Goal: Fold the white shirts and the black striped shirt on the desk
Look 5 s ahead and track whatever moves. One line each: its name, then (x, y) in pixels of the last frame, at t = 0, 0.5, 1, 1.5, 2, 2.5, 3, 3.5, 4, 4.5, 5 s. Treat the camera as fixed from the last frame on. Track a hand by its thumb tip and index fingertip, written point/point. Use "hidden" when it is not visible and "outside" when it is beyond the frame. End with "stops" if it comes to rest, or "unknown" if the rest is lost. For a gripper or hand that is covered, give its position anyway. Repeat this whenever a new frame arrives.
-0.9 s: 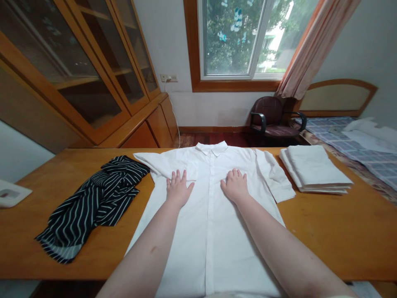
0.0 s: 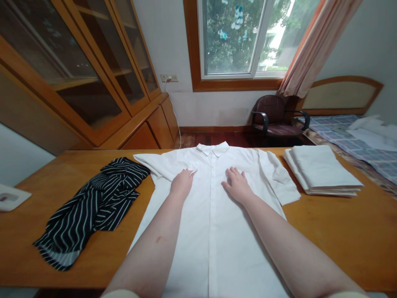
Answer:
left hand: (193, 174)/(193, 172) (204, 177)/(209, 172) (171, 166)/(166, 161) (155, 169)/(154, 166) (159, 170)/(157, 166) (154, 171)/(157, 168) (160, 171)/(163, 165) (167, 167)/(171, 169) (183, 171)/(184, 165) (192, 173)/(195, 172) (192, 175)/(190, 167)
right hand: (224, 182)/(227, 170) (223, 180)/(222, 169) (216, 194)/(212, 182) (215, 195)/(212, 186) (230, 174)/(229, 172) (246, 166)/(247, 160) (256, 165)/(254, 162) (239, 174)/(236, 180) (233, 179)/(235, 180) (232, 178)/(234, 181) (236, 178)/(240, 183)

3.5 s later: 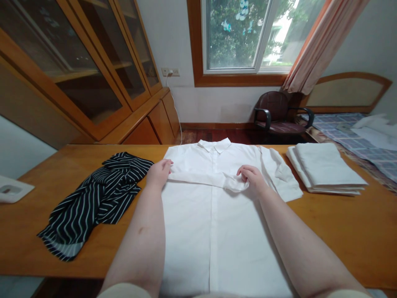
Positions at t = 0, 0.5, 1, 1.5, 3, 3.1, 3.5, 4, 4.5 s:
left hand: (169, 163)/(172, 165) (184, 166)/(185, 161) (194, 169)/(196, 168) (193, 171)/(191, 162) (160, 162)/(162, 160) (157, 162)/(159, 156) (156, 181)/(155, 170) (154, 180)/(157, 178) (159, 174)/(159, 171)
right hand: (241, 171)/(238, 176) (235, 175)/(236, 177) (234, 174)/(236, 178) (238, 174)/(241, 179) unknown

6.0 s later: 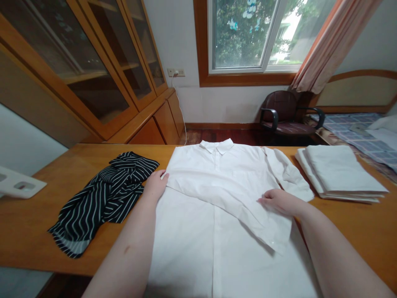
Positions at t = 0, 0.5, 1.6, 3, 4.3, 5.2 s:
white button-up shirt: (218, 211) (218, 212) (218, 208) (217, 205) stops
left hand: (167, 174)/(165, 171) (166, 172)/(166, 170) (171, 166)/(169, 166) (188, 166)/(180, 157) (193, 155)/(182, 148) (193, 155)/(182, 148)
right hand: (260, 201)/(269, 208) (257, 197)/(263, 205) (256, 199)/(266, 204) (254, 197)/(259, 202) (246, 230)/(247, 226) (242, 234)/(245, 227)

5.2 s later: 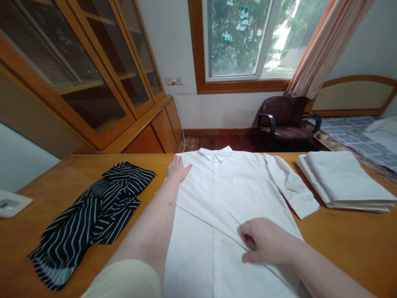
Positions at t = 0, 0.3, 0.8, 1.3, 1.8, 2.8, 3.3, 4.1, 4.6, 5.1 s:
left hand: (191, 164)/(180, 156) (191, 164)/(180, 156) (188, 168)/(187, 160) (185, 169)/(185, 166) (191, 184)/(185, 172) unknown
right hand: (247, 254)/(250, 246) (245, 255)/(248, 258) unknown

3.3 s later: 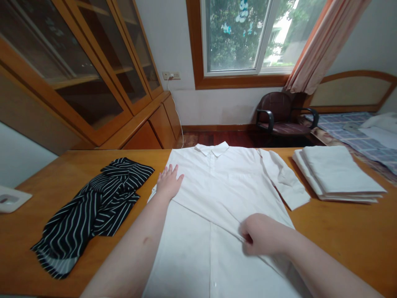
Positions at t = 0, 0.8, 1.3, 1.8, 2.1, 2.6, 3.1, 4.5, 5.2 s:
right hand: (250, 246)/(250, 247) (239, 224)/(242, 223) (248, 223)/(247, 226) (237, 214)/(228, 203) (232, 242)/(219, 209) (239, 215)/(230, 207) (236, 222)/(236, 193) (205, 191)/(211, 175) (249, 232)/(253, 208)

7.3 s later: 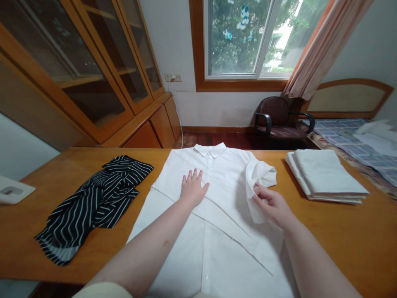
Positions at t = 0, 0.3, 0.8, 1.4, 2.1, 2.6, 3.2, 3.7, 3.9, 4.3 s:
right hand: (253, 197)/(256, 204) (236, 222)/(236, 224) (230, 224)/(224, 218) (255, 182)/(266, 173) (254, 184)/(254, 178) (272, 182)/(270, 177) (263, 187)/(264, 187) (278, 185)/(277, 186) (274, 183)/(276, 183) (269, 186)/(267, 184)

